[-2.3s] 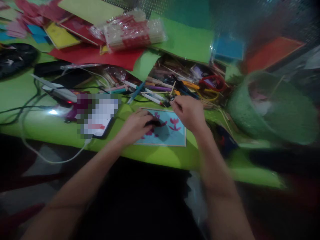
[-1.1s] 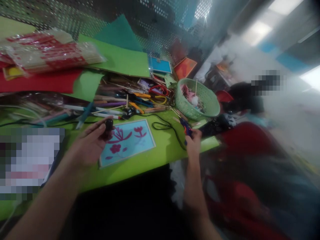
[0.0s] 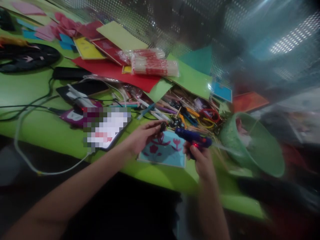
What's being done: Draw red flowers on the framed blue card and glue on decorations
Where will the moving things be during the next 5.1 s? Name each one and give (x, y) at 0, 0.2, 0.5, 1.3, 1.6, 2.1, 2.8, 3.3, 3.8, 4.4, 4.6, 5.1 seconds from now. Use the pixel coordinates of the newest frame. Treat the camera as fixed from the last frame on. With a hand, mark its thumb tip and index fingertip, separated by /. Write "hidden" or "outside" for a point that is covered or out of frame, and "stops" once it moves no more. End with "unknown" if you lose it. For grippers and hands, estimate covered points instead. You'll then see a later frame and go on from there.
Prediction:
dark blue hot glue gun: (195, 139) (193, 140) (191, 141) (189, 141) (192, 140) (191, 139) (190, 139) (191, 139) (189, 139) (199, 136) (202, 137) (207, 138)
small black decoration: (163, 127) (164, 128) (164, 129) (164, 129) (165, 131) (165, 130) (166, 129) (166, 129) (165, 129) (166, 131) (163, 132) (161, 142)
left hand: (163, 127)/(165, 121) (164, 129)/(166, 122) (164, 131)/(166, 123) (164, 131)/(166, 123) (165, 133)/(167, 126) (164, 131)/(165, 125) (165, 133)/(165, 127) (164, 132)/(165, 127) (165, 132)/(165, 127) (166, 134)/(167, 128) (163, 136)/(167, 130) (158, 145)/(164, 142)
right hand: (189, 144)/(184, 145) (187, 145)/(183, 147) (186, 146)/(183, 148) (183, 146)/(183, 151) (185, 145)/(184, 149) (185, 146)/(183, 151) (186, 146)/(182, 151) (186, 145)/(182, 150) (186, 145)/(181, 150) (199, 144)/(188, 148) (203, 144)/(191, 147) (208, 145)/(194, 146)

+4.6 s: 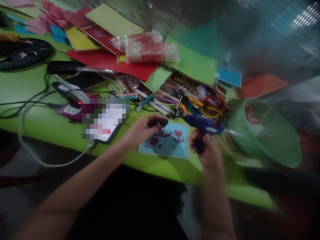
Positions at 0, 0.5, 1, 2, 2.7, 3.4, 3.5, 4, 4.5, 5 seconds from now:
dark blue hot glue gun: (204, 125) (209, 127) (209, 126) (221, 124) (238, 157) (225, 155) stops
small black decoration: (163, 123) (161, 134) stops
small pale shell-like decoration: hidden hidden hidden hidden hidden hidden hidden (179, 113) (171, 107) (173, 110)
left hand: (163, 127)/(166, 121) (158, 137)/(164, 134) (158, 138)/(164, 135) (160, 141)/(165, 135) (161, 138)/(167, 128) (170, 117)/(174, 117) (170, 117)/(174, 118) (185, 113)/(183, 110) (173, 107)/(175, 106) (175, 112)/(176, 110)
right hand: (205, 134)/(193, 138) (210, 134)/(196, 137) (211, 134)/(196, 136) (221, 133)/(206, 130) (232, 161)/(225, 159) unknown

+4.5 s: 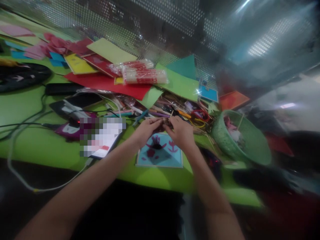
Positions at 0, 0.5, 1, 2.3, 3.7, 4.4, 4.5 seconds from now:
left hand: (166, 121)/(168, 120) (169, 125)/(169, 124) (168, 125)/(167, 126) (169, 127)/(170, 127) (171, 127)/(171, 124) stops
right hand: (164, 125)/(168, 126) (166, 127)/(167, 131) (166, 128)/(167, 131) (171, 127)/(173, 135) (171, 125)/(173, 133) stops

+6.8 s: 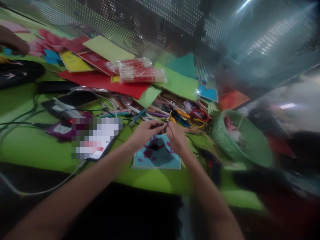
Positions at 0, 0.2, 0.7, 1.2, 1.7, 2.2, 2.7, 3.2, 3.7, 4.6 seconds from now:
right hand: (166, 126)/(168, 132) (167, 125)/(169, 132) (168, 127)/(170, 133) (170, 126)/(171, 133) (166, 126)/(169, 132) (168, 127)/(170, 133) (167, 127)/(168, 132) (166, 126)/(168, 132) (167, 127)/(169, 132) (172, 129)/(173, 134)

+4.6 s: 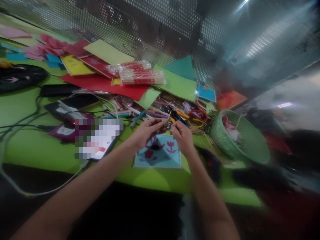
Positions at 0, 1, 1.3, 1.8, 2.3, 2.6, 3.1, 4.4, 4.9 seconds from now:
dark blue hot glue gun: (211, 161) (211, 161) (211, 161) (211, 161) (213, 162) (228, 164) (222, 145) (196, 143) (196, 142)
small pale shell-like decoration: (166, 123) (170, 131) (170, 131) (172, 130) (169, 130) (170, 131) (168, 128) (171, 133) (171, 134)
left hand: (167, 124)/(166, 122) (172, 133)/(171, 130) (172, 133)/(171, 131) (173, 132)/(170, 131) (171, 132)/(168, 129) (170, 132)/(169, 129) (169, 131)/(170, 125) (173, 135)/(172, 132) (173, 136)/(172, 133)
right hand: (172, 129)/(173, 134) (187, 149)/(186, 145) (172, 134)/(171, 134) (216, 184)/(215, 187) (212, 167)/(221, 165) (225, 172)/(233, 170) (216, 157)/(211, 149) (192, 149)/(188, 149) (192, 149)/(189, 150)

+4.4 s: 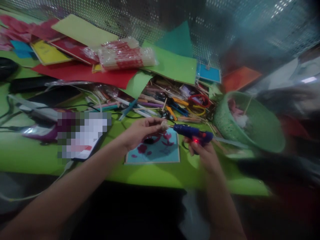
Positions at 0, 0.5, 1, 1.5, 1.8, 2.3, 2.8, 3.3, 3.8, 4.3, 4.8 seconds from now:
dark blue hot glue gun: (194, 134) (194, 134) (193, 133) (194, 133) (195, 133) (193, 134) (192, 135) (194, 133) (195, 133) (196, 133) (209, 132)
small pale shell-like decoration: (165, 125) (164, 125) (164, 126) (165, 127) (164, 126) (165, 126) (164, 123) (166, 127) (164, 124) (163, 122) (169, 130)
left hand: (166, 127)/(166, 123) (166, 128)/(167, 124) (167, 128)/(167, 124) (167, 130)/(168, 125) (167, 128)/(167, 124) (167, 128)/(167, 124) (166, 126)/(166, 122) (167, 130)/(167, 125) (166, 127)/(166, 123) (165, 125)/(164, 122) (168, 135)/(171, 131)
right hand: (190, 142)/(186, 141) (190, 142)/(186, 142) (189, 142)/(187, 143) (189, 141)/(188, 143) (190, 140)/(188, 143) (187, 141)/(188, 144) (186, 142)/(186, 144) (189, 140)/(188, 143) (189, 140)/(188, 143) (192, 141)/(188, 144) (205, 139)/(197, 142)

